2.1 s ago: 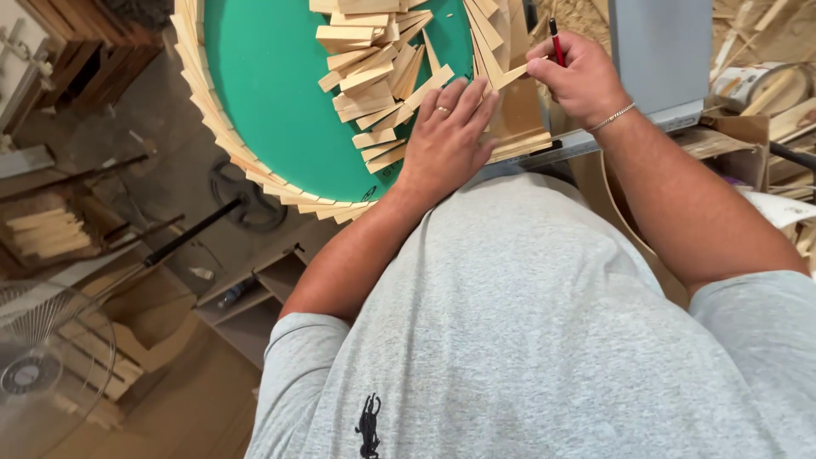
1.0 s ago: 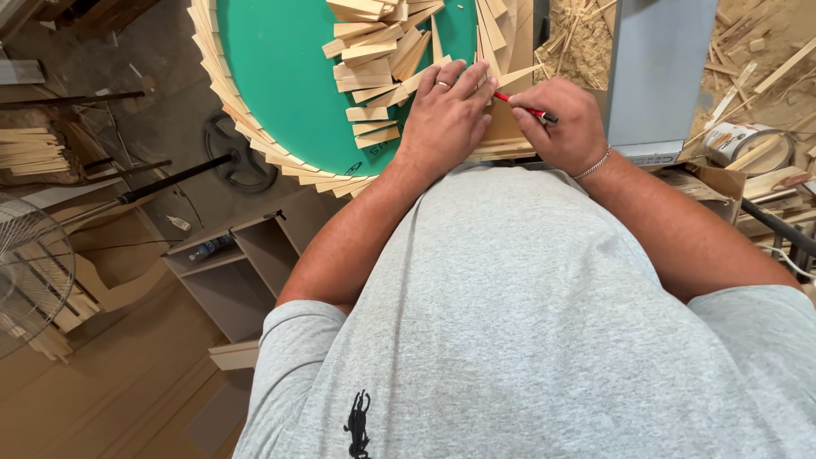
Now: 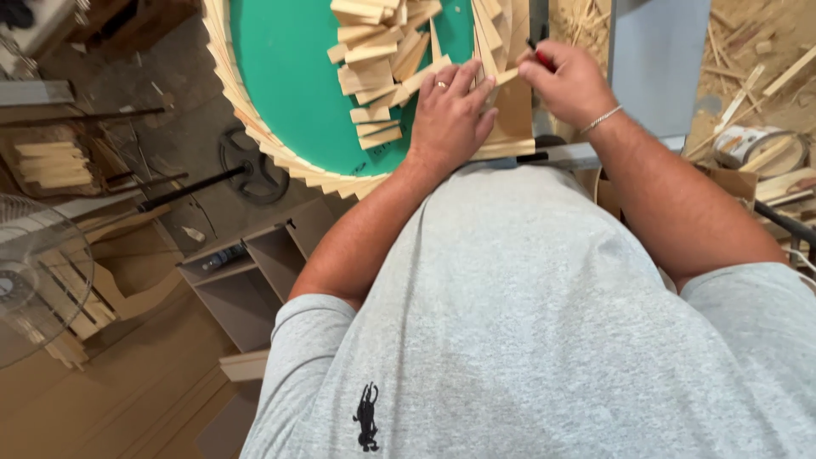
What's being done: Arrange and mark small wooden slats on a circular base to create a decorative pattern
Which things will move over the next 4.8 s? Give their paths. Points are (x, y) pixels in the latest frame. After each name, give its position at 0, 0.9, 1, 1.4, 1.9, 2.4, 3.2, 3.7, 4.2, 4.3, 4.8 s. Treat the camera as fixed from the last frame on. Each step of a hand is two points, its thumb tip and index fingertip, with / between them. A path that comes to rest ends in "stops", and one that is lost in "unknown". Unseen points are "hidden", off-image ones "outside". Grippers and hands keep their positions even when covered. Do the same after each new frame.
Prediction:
round green mirror base with wooden slat border: (357, 43) (357, 43) (357, 43) (357, 43) (357, 43) (357, 43) (357, 43) (357, 43) (357, 43) (357, 43) (360, 62)
red pencil: (541, 56) (566, 50) (573, 38) (549, 17) (555, 23) (554, 25) (533, 70) (601, 41) (553, 25) (568, 19) outside
tapered wooden slat: (507, 77) (525, 72) (532, 61) (510, 49) (513, 46) (516, 44) (515, 45) (517, 44) (511, 50) (522, 48) (513, 28)
left hand: (494, 113)/(492, 80) (456, 153)/(439, 141) (455, 145)/(441, 136) (497, 112)/(488, 64) (500, 99)/(499, 56) (497, 91)/(496, 54) (494, 91)/(494, 57) (495, 91)/(493, 58) (472, 84)/(467, 51) (418, 89)/(404, 65) (271, 154)/(280, 154)
right hand: (521, 66)/(526, 75) (542, 68)/(551, 66) (550, 58)/(554, 56) (529, 36)/(532, 38) (527, 37)/(534, 35) (526, 37)/(534, 16) (524, 68)/(515, 68) (584, 27)/(592, 49) (529, 36)/(531, 38) (543, 29)/(548, 36) (520, 1)/(519, 17)

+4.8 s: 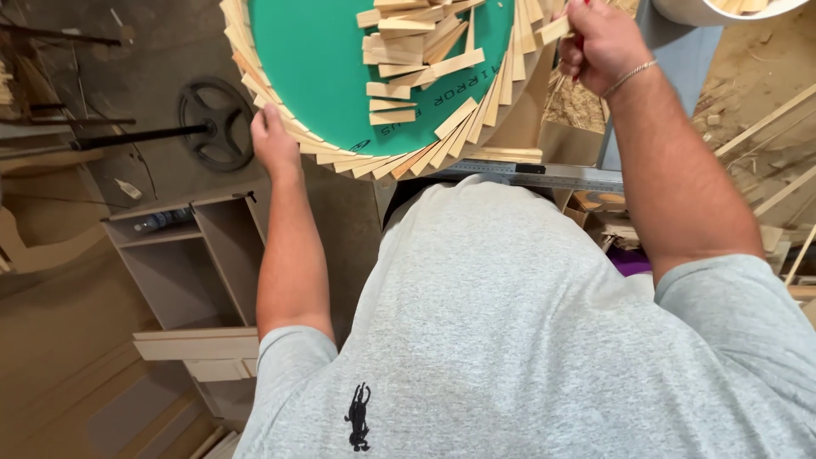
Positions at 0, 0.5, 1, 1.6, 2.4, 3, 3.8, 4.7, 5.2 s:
round green mirror base with wooden slat border: (380, 32) (387, 32) (396, 37) (397, 29) (419, 86) stops
red pencil: (585, 4) (567, 52) (580, 70) (563, 126) (549, 144) (553, 141) (526, 163) (573, 123) (557, 114)
tapered wooden slat: (555, 29) (535, 78) (544, 87) (521, 136) (523, 132) (528, 135) (523, 134) (543, 108) (541, 102)
left hand: (267, 106)/(274, 109) (272, 84)/(259, 90) (270, 52)/(256, 49) (265, 12)/(252, 3) (493, 142)/(492, 142) (491, 146)/(508, 134) (489, 136)/(505, 128) (495, 103)/(511, 95) (504, 123)/(527, 104)
right hand: (568, 4)/(564, 20) (550, 51)/(556, 70) (566, 66)/(561, 84) (540, 120)/(541, 134) (542, 141)/(547, 135) (538, 145)/(550, 129) (521, 164)/(512, 159) (563, 108)/(566, 108) (561, 105)/(564, 107)

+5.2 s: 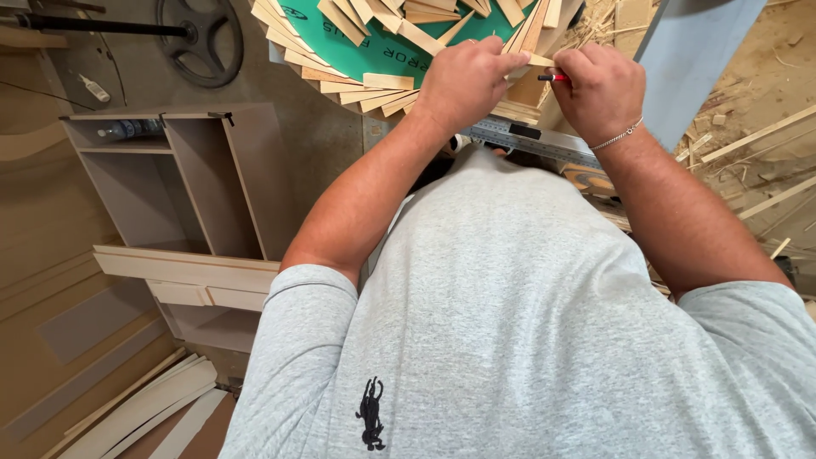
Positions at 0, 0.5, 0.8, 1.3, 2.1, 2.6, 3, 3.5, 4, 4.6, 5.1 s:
red pencil: (553, 78) (572, 103) (540, 96) (590, 109) (588, 47) (627, 60) (569, 67) (598, 44) (619, 20) (609, 13) (607, 36)
tapered wooden slat: (539, 60) (544, 62) (543, 61) (544, 62) (564, 32) (566, 33) (566, 35) (566, 32) (583, 9) outside (589, 3)
left hand: (496, 77)/(525, 59) (489, 67)/(524, 56) (489, 65)/(524, 55) (487, 69)/(526, 54) (513, 47)/(542, 31) (519, 53)/(543, 30) (518, 44)/(543, 35) (517, 44)/(544, 31) (526, 21)/outside (520, 36)/outside (534, 33)/(563, 4)
right hand: (560, 68)/(562, 70) (555, 99)/(553, 105) (531, 94)/(527, 92) (566, 89)/(583, 94) (589, 32)/(583, 32) (627, 47)/(609, 55) (555, 67)/(556, 64) (589, 32)/(589, 17) (617, 10)/(611, 3) (617, 13)/(608, 6) (599, 31)/(592, 29)

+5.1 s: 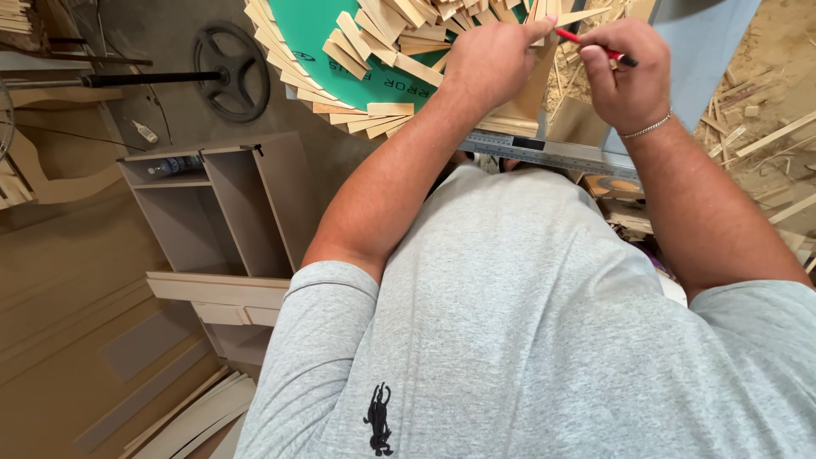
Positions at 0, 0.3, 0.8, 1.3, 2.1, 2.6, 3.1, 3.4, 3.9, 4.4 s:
round green mirror base with wooden slat border: (395, 23) (395, 23) (395, 23) (395, 23) outside (423, 4) outside (430, 3) (439, 11) (446, 9)
red pencil: (595, 47) (580, 54) (582, 23) outside outside (633, 13) outside outside (628, 34) (614, 68)
tapered wooden slat: (578, 17) (577, 16) (571, 12) outside outside outside outside outside outside (623, 10)
left hand: (526, 50)/(552, 20) (524, 51)/(550, 21) (518, 46)/(553, 12) (331, 107)/(282, 101) (356, 103)/(327, 111) (373, 112)/(323, 113) (371, 111)/(329, 120) (361, 106)/(318, 106) (358, 97)/(307, 86) (340, 63)/(290, 41)
right hand: (586, 43)/(580, 42) (563, 51)/(565, 52) (582, 28)/(589, 9) outside outside outside outside outside outside/(614, 6) (609, 29)/(602, 41)

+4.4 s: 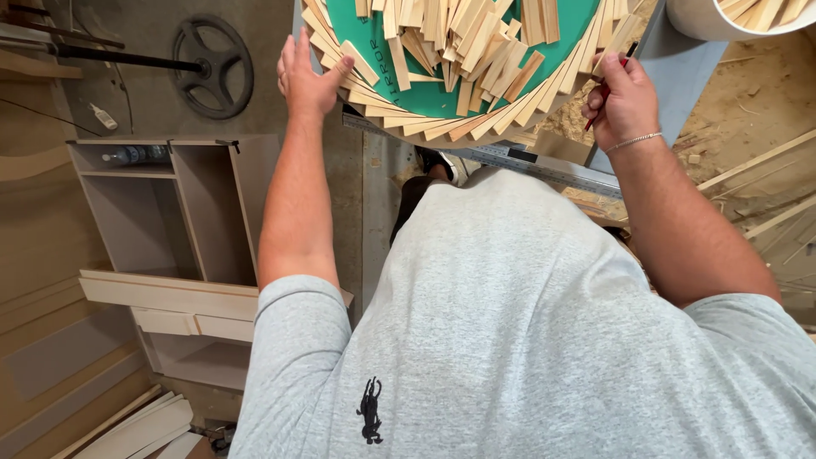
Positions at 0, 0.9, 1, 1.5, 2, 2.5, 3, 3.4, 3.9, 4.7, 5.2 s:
round green mirror base with wooden slat border: (459, 19) (444, 35) stops
red pencil: (609, 88) (532, 172) (526, 167) (523, 150) (525, 167) (495, 164) (521, 155) (548, 154) (579, 161) (526, 152) (554, 145)
tapered wooden slat: (621, 37) (511, 153) (508, 147) (513, 138) (509, 143) (508, 145) (510, 140) (534, 134) stops
left hand: (352, 54)/(302, 28) (439, 120)/(427, 110) (469, 137)/(463, 129) (495, 139)/(501, 135) (485, 140)/(490, 134) (477, 140)/(493, 133) (479, 145)/(497, 130) (480, 129)/(495, 119) (503, 154)/(519, 121) (497, 131)/(517, 119) (495, 134)/(519, 118)
right hand: (608, 52)/(600, 63) (527, 171)/(533, 170) (521, 164)/(532, 167) (517, 157)/(533, 149) (529, 164)/(524, 164) (494, 173)/(487, 165) (514, 161)/(525, 149) (548, 150)/(551, 151) (574, 147)/(570, 146) (519, 150)/(515, 147) (541, 144)/(559, 124)

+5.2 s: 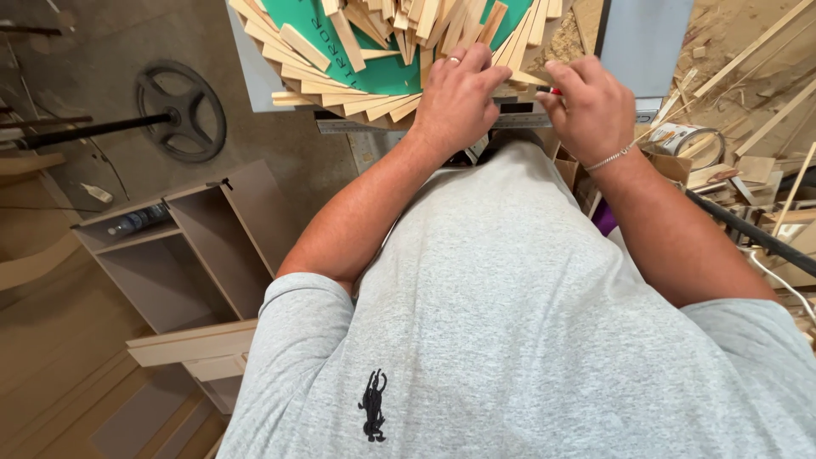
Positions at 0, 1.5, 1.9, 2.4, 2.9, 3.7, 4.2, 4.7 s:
red pencil: (551, 91) (551, 87) (577, 70) (593, 56) (584, 35) (579, 36) (593, 58) (610, 68)
tapered wooden slat: (529, 79) (551, 53) (550, 50) (565, 38) (563, 22) stops
left hand: (484, 99)/(505, 73) (503, 69)/(522, 55) (504, 67)/(525, 53) (511, 48)/(529, 26) (522, 54)/(544, 31) (534, 46)/(546, 23) (520, 47)/(543, 24) (528, 49)/(541, 27)
right hand: (536, 94)/(550, 66) (540, 89)/(539, 83) (577, 61)/(579, 48) (591, 32)/(585, 36) (589, 17)/(588, 16) (585, 25)/(585, 17) (586, 53)/(574, 56) (595, 50)/(599, 52)

